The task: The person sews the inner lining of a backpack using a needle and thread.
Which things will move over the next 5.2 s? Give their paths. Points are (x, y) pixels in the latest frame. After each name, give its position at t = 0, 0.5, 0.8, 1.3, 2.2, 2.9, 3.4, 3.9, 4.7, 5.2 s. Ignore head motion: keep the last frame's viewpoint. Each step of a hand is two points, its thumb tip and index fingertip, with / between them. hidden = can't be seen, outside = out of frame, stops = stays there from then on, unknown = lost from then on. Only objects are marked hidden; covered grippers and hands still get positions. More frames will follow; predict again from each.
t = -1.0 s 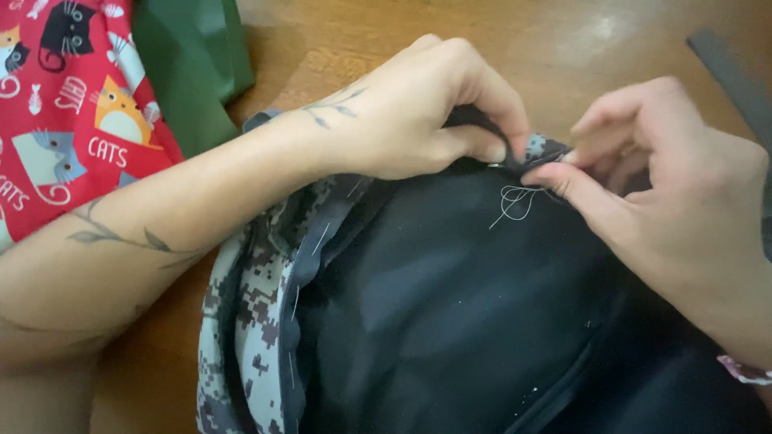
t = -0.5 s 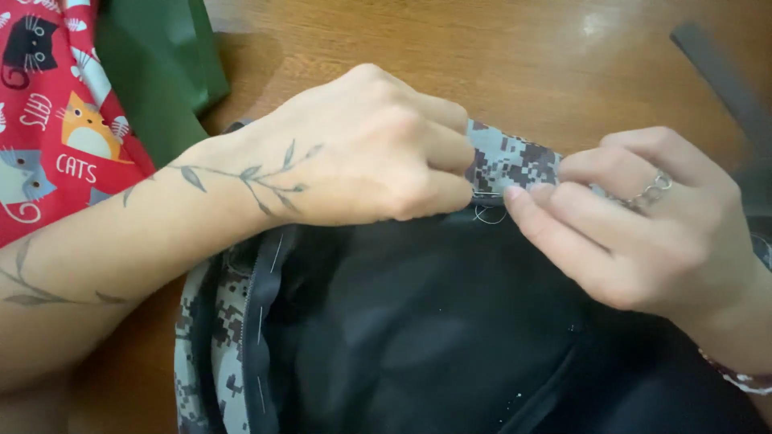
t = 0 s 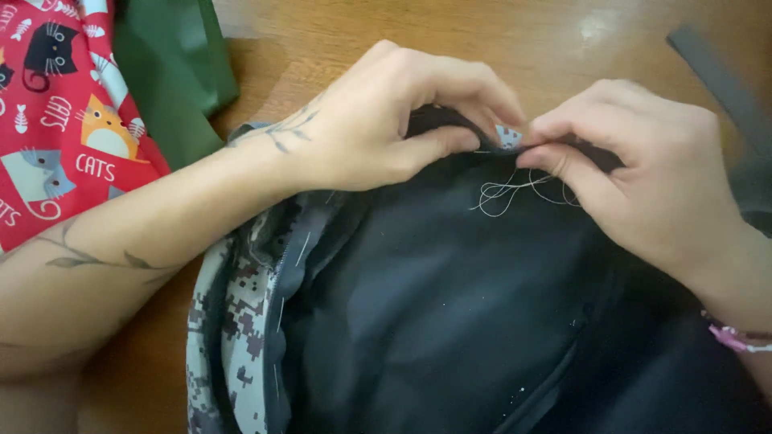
gray camouflage backpack with black lining: (458, 295) (456, 304) (472, 304) (496, 314) (496, 315) (454, 300) (445, 288) (444, 288) (443, 302) (430, 295)
sewing needle with white thread: (507, 159) (513, 157) (518, 162) (495, 164) (599, 154) (469, 176) (469, 180) (469, 180) (449, 204) (454, 186)
left hand: (469, 142)/(520, 131) (475, 131)/(492, 101) (480, 133)/(480, 103) (479, 148)/(448, 108) (453, 147)/(459, 133) (426, 157)/(443, 135) (429, 164)/(437, 146) (427, 166)/(436, 147) (448, 237)/(416, 255) (431, 185)/(439, 196)
right hand: (523, 148)/(529, 143) (516, 147)/(549, 153) (542, 160)/(539, 164) (506, 183)/(503, 150) unknown

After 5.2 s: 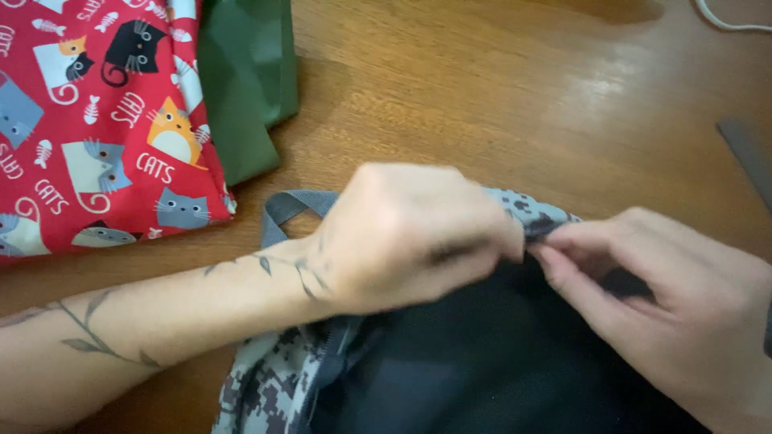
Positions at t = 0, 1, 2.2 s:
sewing needle with white thread: (528, 246) (532, 239) (515, 265)
left hand: (504, 241)/(510, 253) (497, 231)/(492, 197) (459, 240)/(461, 267)
right hand: (546, 243)/(545, 249) (558, 228)/(562, 235) (552, 267)/(539, 259)

